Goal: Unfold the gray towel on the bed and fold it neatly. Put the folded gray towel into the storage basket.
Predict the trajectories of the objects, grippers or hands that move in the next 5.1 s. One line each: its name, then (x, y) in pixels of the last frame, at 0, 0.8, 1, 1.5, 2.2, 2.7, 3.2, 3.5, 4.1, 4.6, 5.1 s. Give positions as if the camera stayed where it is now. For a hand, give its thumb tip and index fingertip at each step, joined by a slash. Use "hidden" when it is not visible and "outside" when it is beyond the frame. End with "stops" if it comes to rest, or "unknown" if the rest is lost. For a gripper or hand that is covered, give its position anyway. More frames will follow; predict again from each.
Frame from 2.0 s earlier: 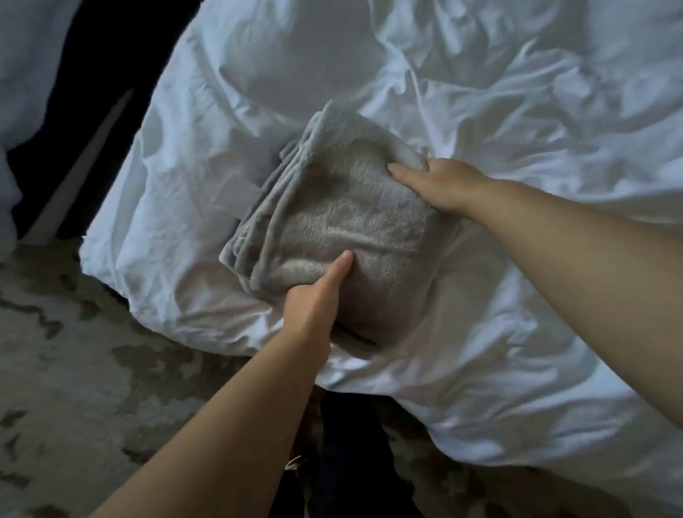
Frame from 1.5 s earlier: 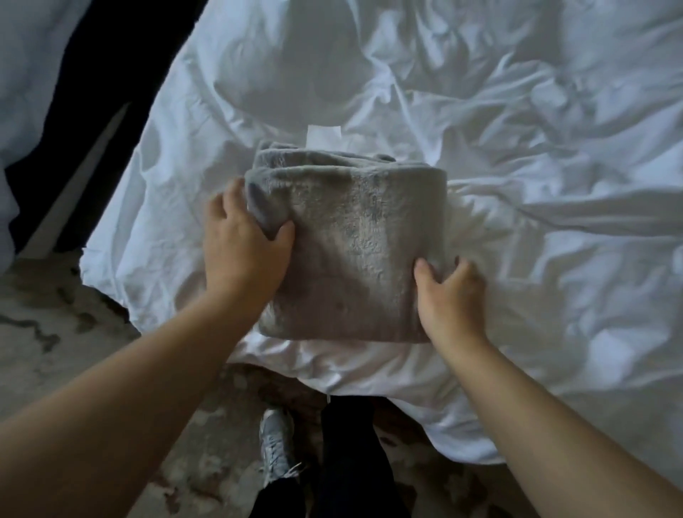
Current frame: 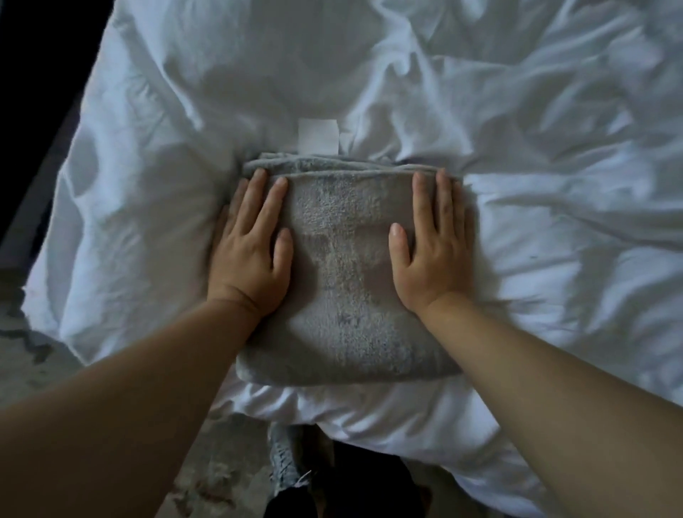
folded gray towel: (347, 272) (342, 260) (348, 279) (350, 278) (351, 272) (355, 291) outside hidden hidden hidden hidden
left hand: (288, 225)/(276, 174) (284, 224)/(270, 177) (281, 235)/(265, 174) (299, 294)/(281, 231) (284, 277)/(223, 238) (260, 292)/(273, 312) outside unknown
right hand: (397, 219)/(423, 175) (407, 215)/(428, 173) (417, 226)/(441, 176) (418, 302)/(431, 256) (445, 273)/(451, 260) (448, 263)/(431, 268) unknown

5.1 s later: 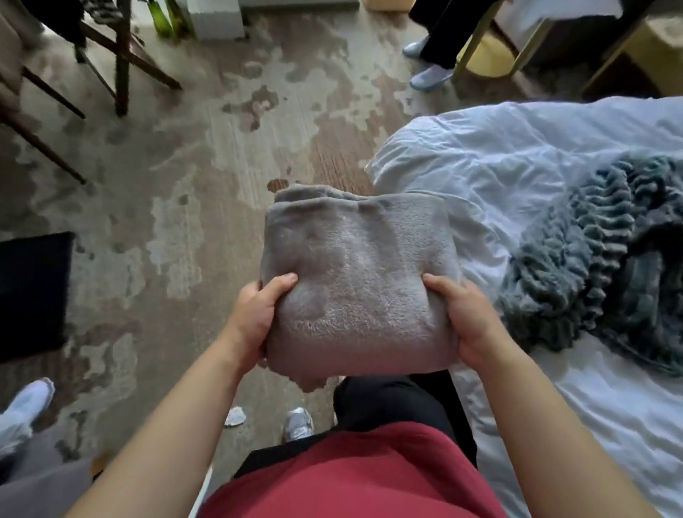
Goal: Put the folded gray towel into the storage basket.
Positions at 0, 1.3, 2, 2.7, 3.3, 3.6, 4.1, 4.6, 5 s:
folded gray towel: (361, 284) outside outside outside outside outside outside outside outside
left hand: (294, 276)/(304, 280) outside outside outside outside outside outside outside outside
right hand: (420, 278)/(416, 273) outside outside outside outside outside outside outside outside

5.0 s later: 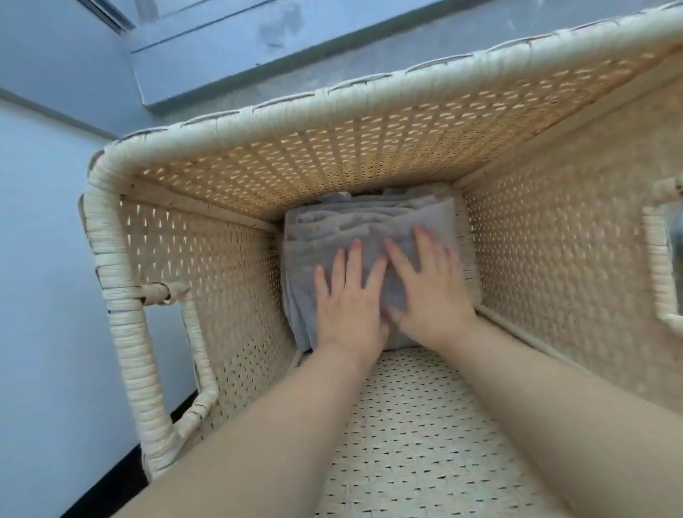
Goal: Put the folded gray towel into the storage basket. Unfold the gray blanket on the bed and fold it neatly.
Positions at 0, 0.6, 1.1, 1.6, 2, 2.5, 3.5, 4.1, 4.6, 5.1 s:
folded gray towel: (374, 269) (361, 267) outside outside outside hidden hidden hidden hidden hidden
left hand: (387, 312)/(379, 246) (367, 306)/(350, 222) (443, 421)/(439, 428) unknown
right hand: (386, 304)/(391, 234) (366, 292)/(376, 210) (524, 364)/(489, 363) unknown

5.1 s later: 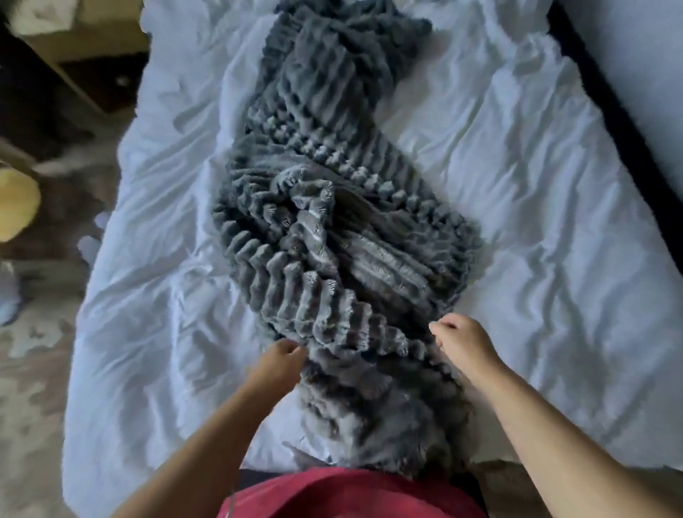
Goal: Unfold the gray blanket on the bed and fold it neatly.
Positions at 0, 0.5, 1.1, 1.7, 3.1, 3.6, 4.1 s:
dark gray ribbed blanket: (341, 224) (344, 245) (336, 214) (322, 239) (270, 258) (298, 268) (312, 256)
left hand: (309, 350)/(306, 361) (371, 297)/(343, 320) (172, 252)/(188, 241) (271, 368)/(287, 369) (163, 409)/(193, 418) (207, 420)/(215, 425) (231, 392)/(240, 383)
right hand: (433, 325)/(440, 342) (373, 338)/(374, 335) (565, 168)/(568, 161) (333, 378)/(349, 316) (181, 361)/(182, 353) (342, 398)/(359, 397) (378, 394)/(378, 396)

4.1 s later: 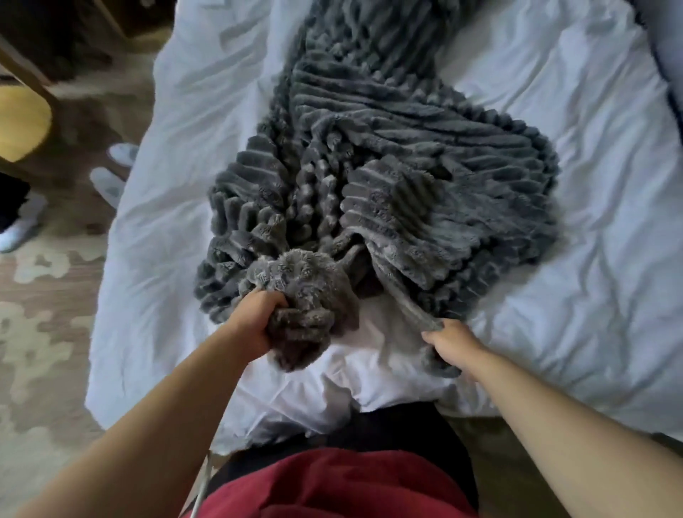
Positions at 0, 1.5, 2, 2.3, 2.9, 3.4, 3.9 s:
dark gray ribbed blanket: (379, 182) (370, 171) (363, 176) (392, 192) (441, 214) hidden outside
left hand: (284, 310)/(294, 301) (321, 179)/(304, 143) (320, 168)/(314, 163) (355, 206)/(351, 201) (406, 297)/(397, 290) unknown
right hand: (423, 333)/(422, 335) (414, 166)/(402, 147) (410, 156)/(409, 161) unknown

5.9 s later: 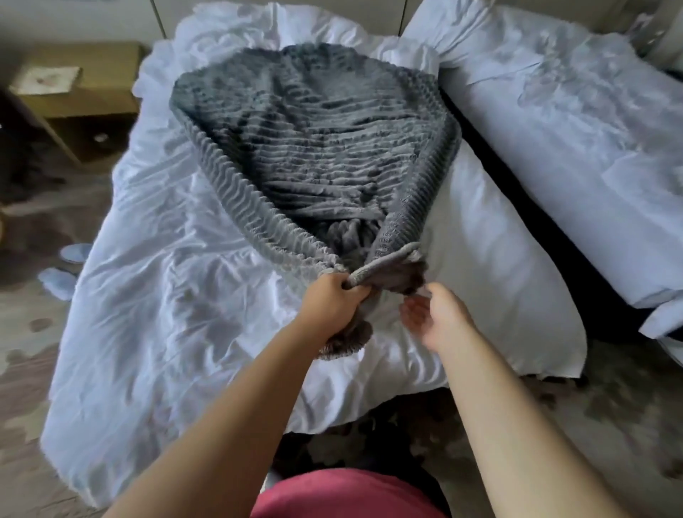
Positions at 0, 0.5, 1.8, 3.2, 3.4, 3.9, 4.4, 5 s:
dark gray ribbed blanket: (320, 166) (322, 150) (224, 173) (244, 133) (256, 152) (273, 161) (279, 185) (290, 202)
left hand: (366, 285)/(352, 298) (365, 295)/(367, 252) (183, 310)/(183, 293) (107, 202)/(95, 192) (74, 259)/(63, 254) (152, 234)/(147, 234) (156, 350)/(149, 352) (162, 372)/(162, 380)
right hand: (423, 282)/(408, 293) (423, 262)/(419, 257) (225, 239)/(233, 241) (332, 200)/(327, 190) (390, 207)/(385, 197) (376, 206)/(373, 191) (449, 264)/(447, 263) (453, 327)/(462, 317)

